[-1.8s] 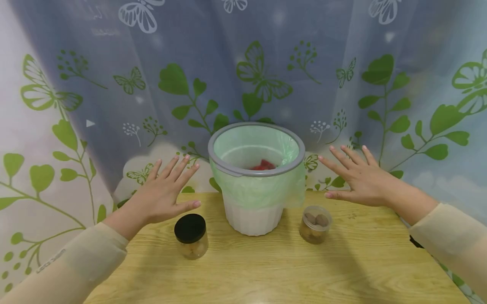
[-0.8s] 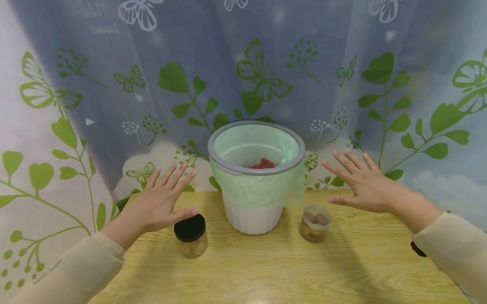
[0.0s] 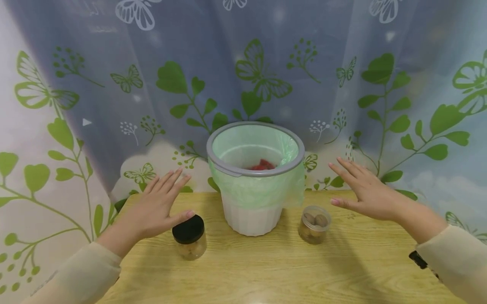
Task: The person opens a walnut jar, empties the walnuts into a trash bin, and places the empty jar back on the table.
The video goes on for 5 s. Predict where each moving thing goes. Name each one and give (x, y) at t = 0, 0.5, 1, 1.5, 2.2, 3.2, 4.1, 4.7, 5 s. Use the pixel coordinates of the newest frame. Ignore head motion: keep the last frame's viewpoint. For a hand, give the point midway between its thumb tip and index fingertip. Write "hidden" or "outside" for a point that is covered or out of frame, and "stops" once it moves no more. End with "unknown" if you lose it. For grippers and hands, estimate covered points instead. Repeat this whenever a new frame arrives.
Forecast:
left hand: (194, 191) (189, 193) (189, 196) (187, 199) (188, 202) (186, 210) (188, 219) stops
right hand: (325, 180) (328, 182) (329, 185) (327, 186) (326, 192) (323, 199) (323, 207) (322, 210) (319, 210)

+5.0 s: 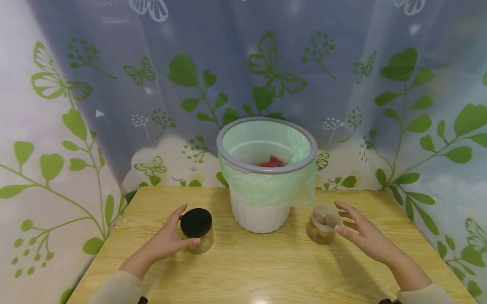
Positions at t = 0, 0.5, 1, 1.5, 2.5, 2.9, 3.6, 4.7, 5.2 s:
clear plastic jar of walnuts: (199, 238) (199, 238) (199, 238) (200, 240) (208, 242) (216, 243) (227, 239) (253, 238) (259, 236)
black round jar lid: (196, 222) (196, 222) (196, 223) (197, 224) (205, 227) (210, 227) (219, 225) (240, 227) (245, 225)
left hand: (196, 218) (197, 219) (200, 219) (201, 221) (209, 224) (214, 223) (223, 221) (242, 223) (248, 221)
right hand: (330, 210) (329, 211) (327, 214) (322, 216) (312, 220) (308, 221) (298, 222) (284, 223) (278, 225)

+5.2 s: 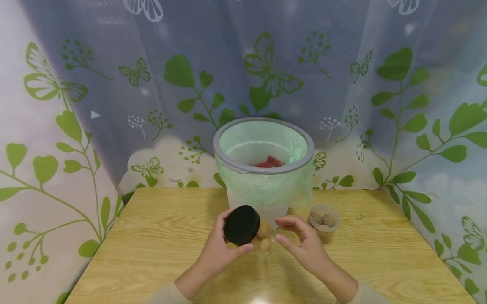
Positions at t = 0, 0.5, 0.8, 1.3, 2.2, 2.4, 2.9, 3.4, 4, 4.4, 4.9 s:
clear plastic jar of walnuts: (256, 236) (258, 236) (261, 235) (262, 233) (263, 234) (264, 234) (265, 235) (267, 235) stops
right hand: (276, 225) (269, 226) (267, 225) (265, 228) (263, 230) (263, 230) (264, 230) (267, 230) stops

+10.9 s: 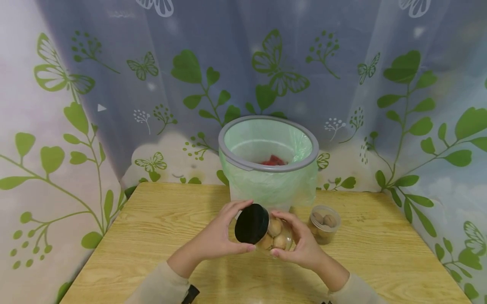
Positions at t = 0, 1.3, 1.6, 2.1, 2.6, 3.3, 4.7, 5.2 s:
black round jar lid: (251, 224) (251, 226) (251, 225) (251, 224) (251, 227) (250, 226) (240, 223) (231, 224)
left hand: (254, 219) (254, 221) (254, 219) (253, 220) (254, 224) (256, 223) (245, 217) (235, 218)

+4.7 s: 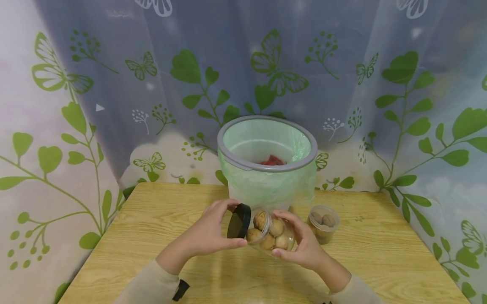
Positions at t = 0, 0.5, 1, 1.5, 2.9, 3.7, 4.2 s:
black round jar lid: (239, 223) (230, 224) (221, 230) (213, 232) (201, 240) (198, 239) (194, 242)
left hand: (244, 217) (234, 218) (226, 224) (220, 226) (209, 231) (203, 231) (200, 235)

